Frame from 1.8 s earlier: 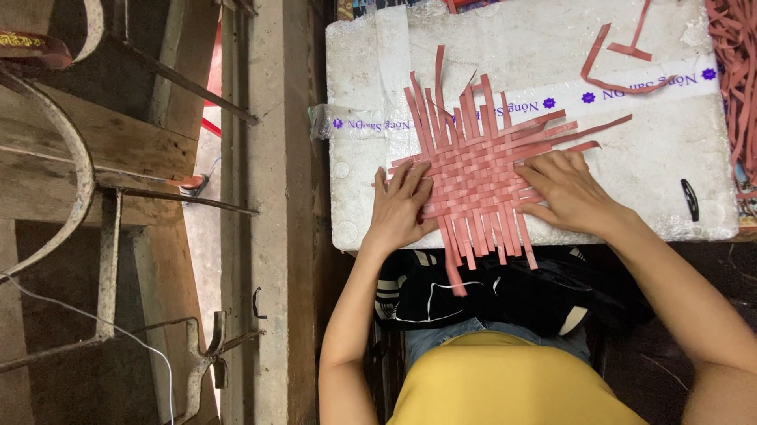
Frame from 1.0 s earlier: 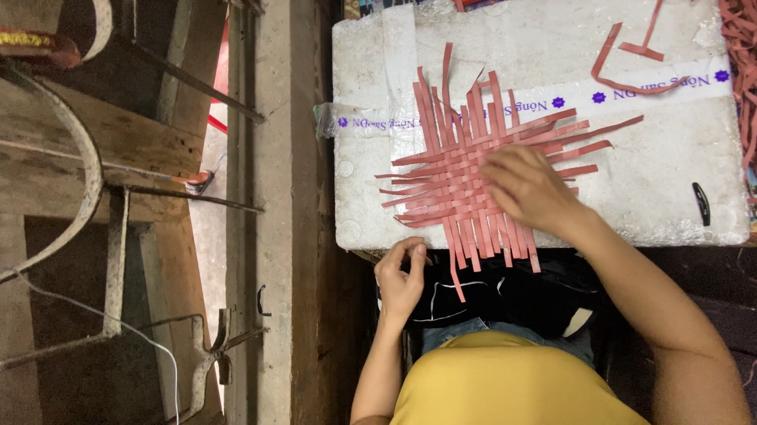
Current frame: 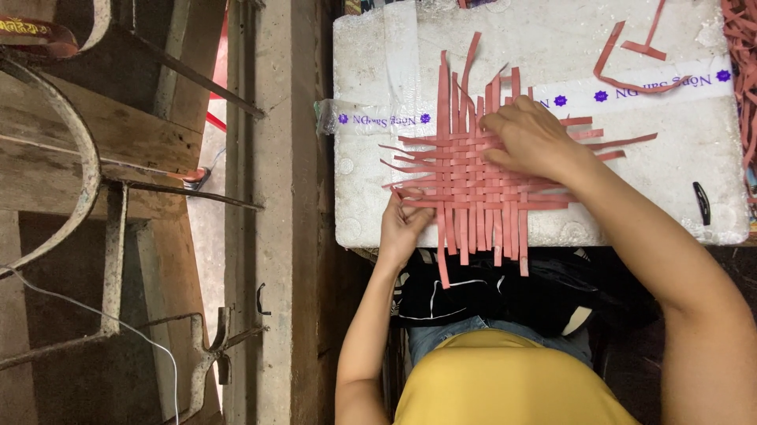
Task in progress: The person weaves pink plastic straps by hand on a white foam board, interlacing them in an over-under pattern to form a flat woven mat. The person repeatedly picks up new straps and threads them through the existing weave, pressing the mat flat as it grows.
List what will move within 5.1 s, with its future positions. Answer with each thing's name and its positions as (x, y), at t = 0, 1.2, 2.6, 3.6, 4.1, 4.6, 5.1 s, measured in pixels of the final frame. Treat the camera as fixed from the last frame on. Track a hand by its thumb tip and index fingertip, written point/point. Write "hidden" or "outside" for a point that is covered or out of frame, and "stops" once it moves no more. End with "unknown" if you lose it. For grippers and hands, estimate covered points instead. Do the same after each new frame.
pink woven strap mat: (479, 171) (486, 160) (476, 156) stops
left hand: (432, 207)/(417, 186) (436, 107)/(446, 84) (446, 149)/(451, 129) (455, 148)/(454, 130) (459, 148)/(454, 131) (465, 148)/(439, 123) (467, 151)/(441, 129)
right hand: (487, 161)/(490, 131) (559, 211)/(539, 188) (498, 127)/(500, 119) (489, 144)/(488, 122) (490, 144)/(490, 118) (495, 142)/(496, 102) (493, 143)/(499, 125)

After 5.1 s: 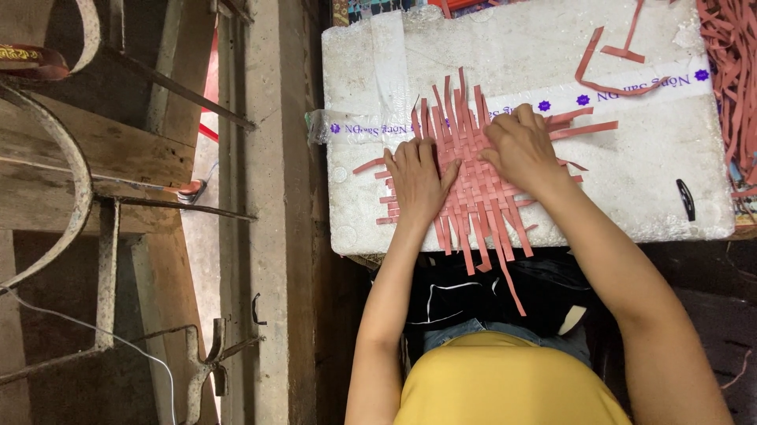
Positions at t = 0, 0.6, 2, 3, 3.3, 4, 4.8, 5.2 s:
left hand: (458, 164)/(431, 144) (456, 160)/(438, 139) (434, 106)/(429, 111) (448, 93)/(438, 103) (448, 92)/(439, 102) (439, 99)/(434, 105) (430, 156)/(438, 125) (463, 204)/(476, 181)
right hand: (483, 155)/(488, 138) (481, 158)/(486, 132) (459, 167)/(459, 136) (458, 165)/(453, 136) (459, 165)/(453, 138) (459, 168)/(450, 135) (479, 165)/(480, 144) (517, 236)/(514, 213)

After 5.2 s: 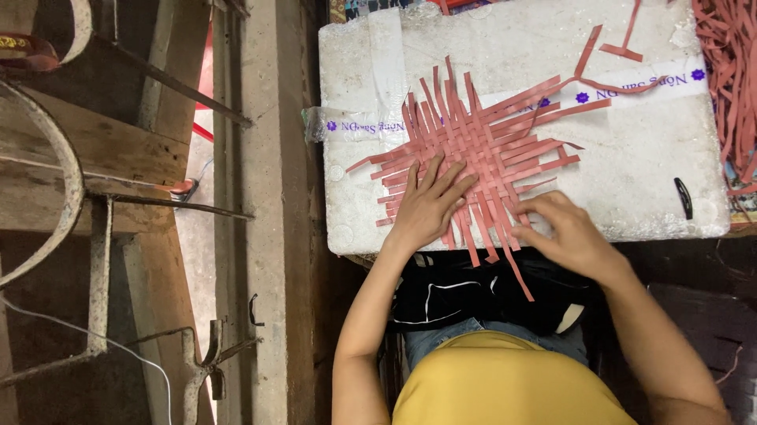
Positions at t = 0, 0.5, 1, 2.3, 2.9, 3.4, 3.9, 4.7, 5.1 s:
left hand: (464, 202)/(477, 179) (489, 223)/(491, 188) (493, 226)/(493, 192) (503, 233)/(493, 191) (426, 226)/(423, 210) (424, 217)/(421, 219) (461, 216)/(455, 210) (445, 215)/(455, 202) (435, 215)/(452, 197)
right hand: (518, 234)/(515, 212) (509, 248)/(503, 233) (518, 190)/(517, 183) (513, 208)/(521, 202) (509, 208)/(510, 205) (508, 202)/(509, 203) (503, 205)/(508, 200) (477, 202)/(485, 204) (481, 206)/(481, 200)

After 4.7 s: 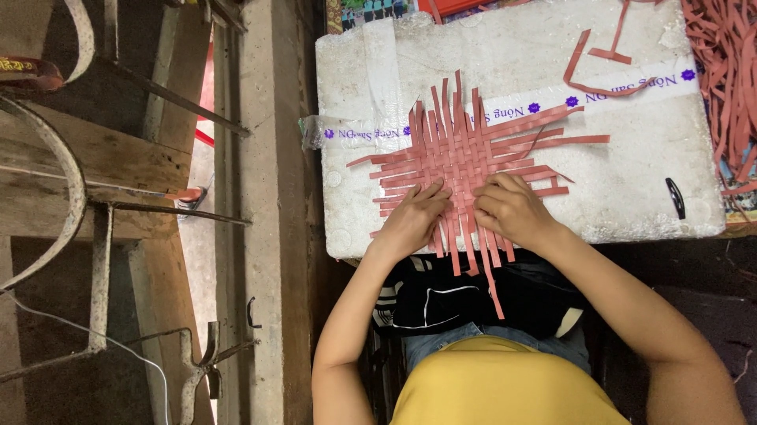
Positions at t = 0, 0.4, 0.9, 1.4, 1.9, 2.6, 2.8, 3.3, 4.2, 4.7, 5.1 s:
left hand: (441, 221)/(451, 208) (431, 222)/(447, 203) (435, 218)/(449, 205) (472, 191)/(478, 165) (494, 202)/(484, 167) (497, 200)/(486, 163) (500, 194)/(485, 165) (496, 197)/(481, 160) (509, 210)/(491, 159) stops
right hand: (473, 208)/(481, 210) (477, 212)/(477, 206) (463, 211)/(474, 210) (478, 199)/(481, 186) (505, 215)/(504, 192) (499, 216)/(498, 190) (500, 220)/(498, 195) (495, 164)/(485, 136) (496, 180)/(484, 132) (461, 134)/(459, 130) (460, 137)/(451, 132)

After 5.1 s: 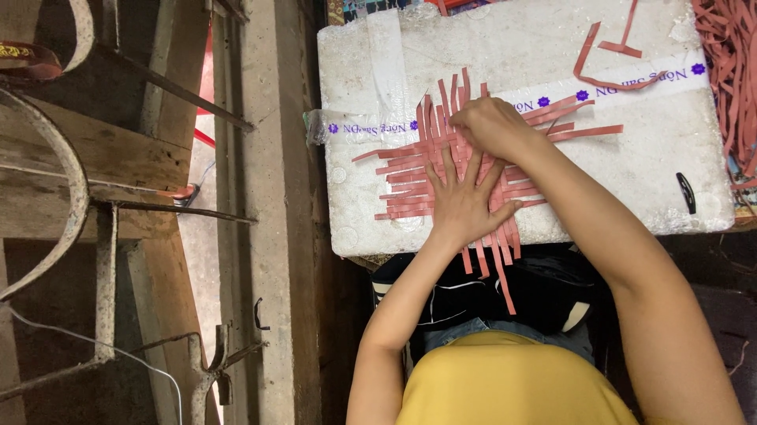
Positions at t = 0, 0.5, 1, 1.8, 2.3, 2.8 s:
right hand: (467, 134)/(458, 130) (508, 94)/(500, 84) outside outside unknown

